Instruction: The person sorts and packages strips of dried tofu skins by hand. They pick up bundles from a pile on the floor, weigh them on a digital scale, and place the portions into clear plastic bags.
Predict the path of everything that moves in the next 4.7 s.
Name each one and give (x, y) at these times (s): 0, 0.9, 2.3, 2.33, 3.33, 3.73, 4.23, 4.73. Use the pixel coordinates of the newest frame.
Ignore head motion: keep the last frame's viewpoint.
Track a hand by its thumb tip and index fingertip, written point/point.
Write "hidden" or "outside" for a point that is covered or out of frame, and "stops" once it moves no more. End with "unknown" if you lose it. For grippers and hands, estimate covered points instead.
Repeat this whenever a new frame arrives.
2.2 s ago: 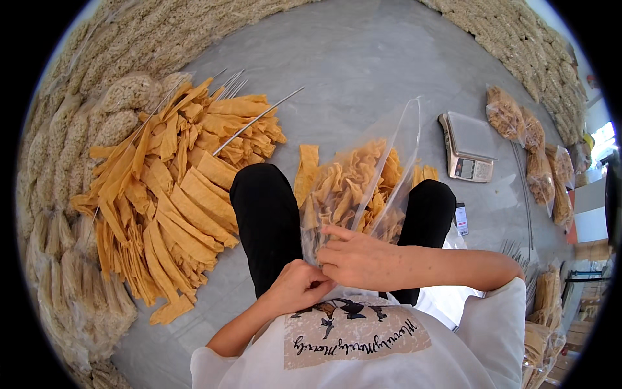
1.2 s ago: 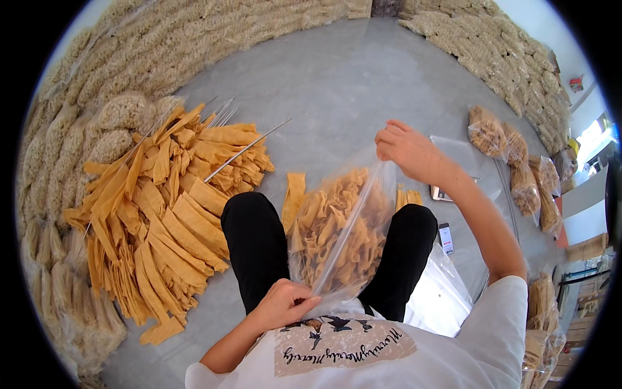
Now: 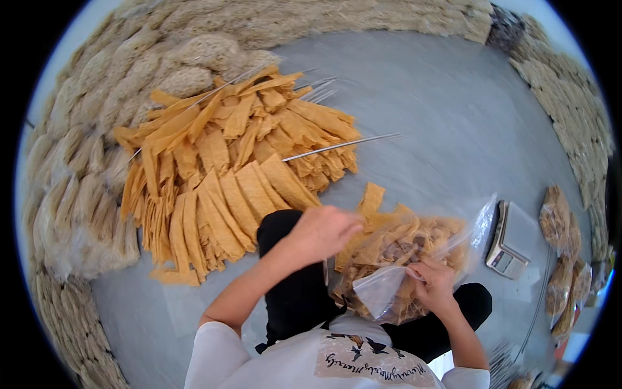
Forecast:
clear bag filled with tofu skin scraps: (408, 265) (441, 278) hidden hidden hidden hidden hidden hidden
clear plastic zip bag: hidden (435, 365) (435, 365) (429, 368) (432, 370) (437, 388) (497, 330) (393, 233)
left hand: (358, 233)/(358, 225) (334, 220)/(342, 205) (349, 202)/(338, 201) (349, 202)/(339, 201) (345, 200)/(334, 199) (350, 213)/(336, 210) (345, 223)/(339, 216) (387, 232)/(402, 208)
right hand: (413, 275)/(411, 271) (436, 274)/(437, 274) (385, 366)/(393, 366) (386, 366)/(396, 366) (396, 364)/(398, 363) outside (493, 324)/(524, 302) (390, 240)/(401, 207)

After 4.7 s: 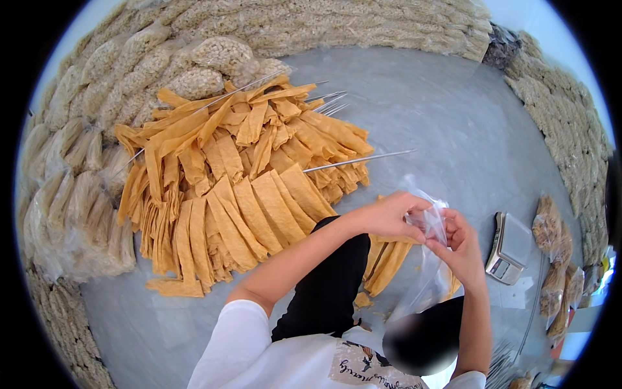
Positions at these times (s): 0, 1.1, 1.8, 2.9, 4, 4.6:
clear plastic zip bag: (426, 238) (402, 185) (407, 190) (433, 208) (423, 208) (419, 199)
left hand: (424, 237)/(434, 216) (439, 213)/(427, 218) (422, 204)/(422, 210) (383, 167)/(384, 168) (329, 146)/(331, 145) (345, 146)/(348, 146)
right hand: (427, 244)/(434, 215) (438, 218)/(438, 219) (425, 217)/(425, 213) (478, 213)/(477, 216) (487, 226)/(489, 222) (482, 223)/(484, 217)

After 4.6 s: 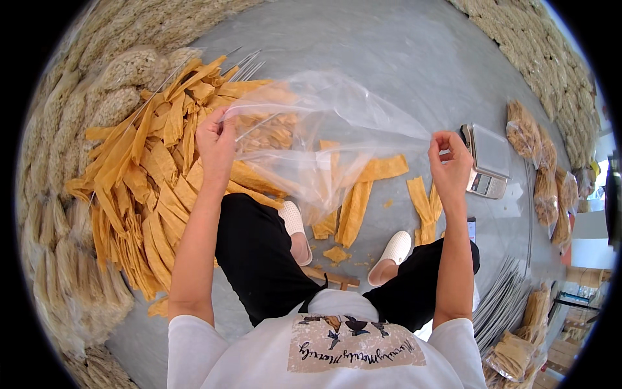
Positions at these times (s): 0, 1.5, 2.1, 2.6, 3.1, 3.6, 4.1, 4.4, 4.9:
clear plastic zip bag: (326, 141) (309, 172) (332, 176) (342, 180) (419, 209) stops
folded bundle of tofu skin strips: hidden (225, 191) (219, 160) (292, 99) (399, 107) (403, 129) (410, 140) (412, 143) (404, 132)
left hand: (235, 112)/(240, 110) (225, 181)/(201, 193) (237, 168)/(201, 159) (295, 139)/(261, 70) (382, 162)/(374, 71) (384, 166)/(377, 99) (384, 171)/(387, 109) (387, 172)/(393, 113) (384, 167)/(377, 102)
right hand: (435, 144)/(435, 136) (383, 162)/(378, 154) (386, 174)/(382, 166) (367, 190)/(367, 175) (397, 163)/(425, 123) (429, 145)/(423, 144) (426, 148)/(419, 151) (425, 149)/(419, 152) (434, 152)/(424, 151)

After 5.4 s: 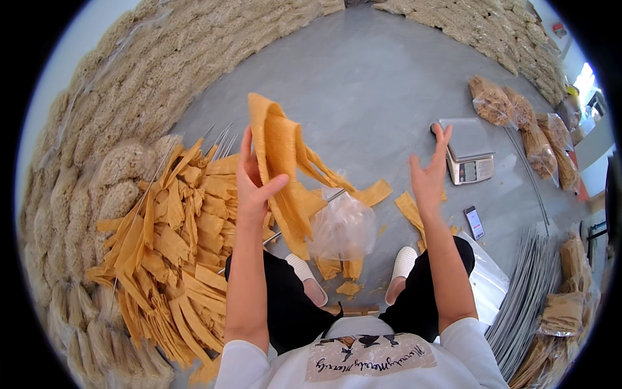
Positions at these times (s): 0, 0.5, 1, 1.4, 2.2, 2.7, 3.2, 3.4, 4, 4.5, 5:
clear plastic zip bag: (342, 226) (342, 226) (342, 226) (343, 222) (344, 220) (369, 225) (409, 197) (402, 199) (408, 185) stops
folded bundle of tofu skin strips: (280, 165) (288, 195) (326, 198) (412, 181) (392, 280) (368, 261) (399, 226) (394, 232) (391, 240) (388, 252) (375, 231)
single tofu skin strip: (311, 204) (311, 204) (311, 204) (311, 204) (311, 204) (311, 204) (311, 204) (311, 204) (310, 213) (392, 214) (378, 203)
left hand: (287, 176)/(258, 128) (252, 183)/(276, 157) (318, 167)/(293, 158) (349, 256)/(348, 227) (359, 200)/(363, 191) (385, 260)/(396, 253) (374, 244)/(386, 229) (369, 253)/(381, 235) (311, 214)/(312, 211) (382, 189)/(388, 174) (354, 221)/(340, 212)
right hand: (419, 157)/(439, 124) (363, 184)/(371, 147) (328, 234)/(334, 189) (409, 183)/(405, 168) (408, 293)/(393, 270) (376, 245)/(372, 242) (393, 228)/(397, 217) (395, 225)/(399, 216) (383, 242)/(388, 230) (378, 226)/(408, 193) (368, 238)/(373, 231)

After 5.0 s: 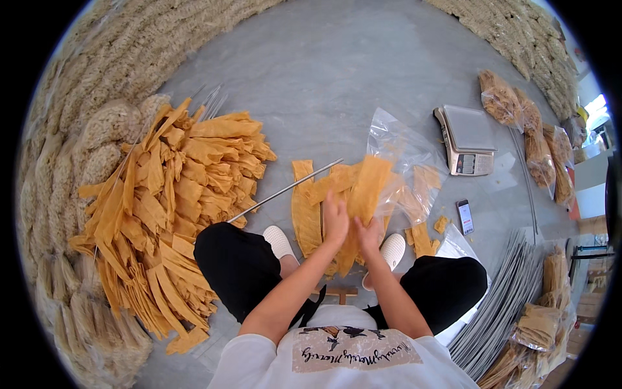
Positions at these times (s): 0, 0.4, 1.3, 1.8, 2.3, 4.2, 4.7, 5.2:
clear plastic zip bag: (403, 167) (403, 167) (403, 167) (403, 167) (403, 167) (395, 154) (390, 148) (388, 157)
folded bundle of tofu skin strips: (362, 212) (335, 221) (320, 248) (370, 252) (377, 248) (389, 246) (366, 246) (372, 241)
few loose tofu skin strips: (311, 216) (311, 216) (286, 219) (309, 231) (338, 232) (385, 228) (358, 217) (368, 233)
left hand: (340, 200)/(327, 188) (295, 217)/(274, 214) (300, 227)/(297, 225) (299, 238)/(292, 231) (340, 229)/(343, 216) (371, 161)/(366, 160) (384, 144)/(367, 149) (359, 184)/(359, 179)
right hand: (354, 219)/(360, 212) (332, 229)/(338, 223) (320, 236)/(316, 234) (368, 233)/(357, 232) (386, 236)/(374, 227) (378, 255)/(398, 233) (359, 262)/(378, 232) (368, 248)/(369, 232)

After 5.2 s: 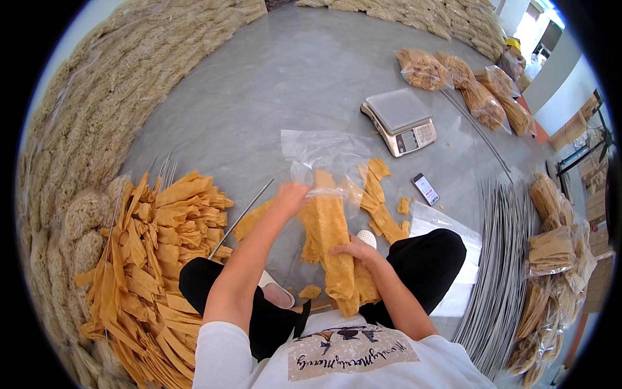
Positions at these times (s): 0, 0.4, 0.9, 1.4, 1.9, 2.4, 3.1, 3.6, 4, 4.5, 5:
clear plastic zip bag: (326, 165) (317, 174) (317, 184) (302, 182) stops
folded bundle of tofu skin strips: (333, 243) (323, 244) (327, 231) (302, 229) (306, 236) stops
long metal rod: (241, 216) (241, 216) (241, 216) (241, 216) (224, 253) (215, 252) (331, 174) (533, 180) (528, 142) (506, 282) hidden
bundle of wide tofu skin strips: hidden hidden hidden hidden (186, 315) (193, 326) (188, 289) (178, 306) (174, 290) (158, 271) (191, 157)
left hand: (305, 198)/(304, 194) (322, 220)/(325, 215) (310, 236)/(319, 230) (273, 242)/(276, 229) (213, 314)/(186, 304) (198, 300)/(174, 322) (212, 243)/(201, 240) (197, 250)/(177, 251) (190, 261)/(177, 263) (154, 268)/(144, 267) (163, 179)/(143, 162)
right hand: (331, 251)/(331, 237) (319, 248)/(318, 239) (328, 226)/(332, 215) (311, 240)/(310, 236) (271, 223)/(256, 211) (240, 224)/(249, 211) (440, 118)/(456, 120) (587, 202)/(588, 192) (529, 304)/(527, 312) (479, 361)/(482, 367) (489, 243)/(509, 222)

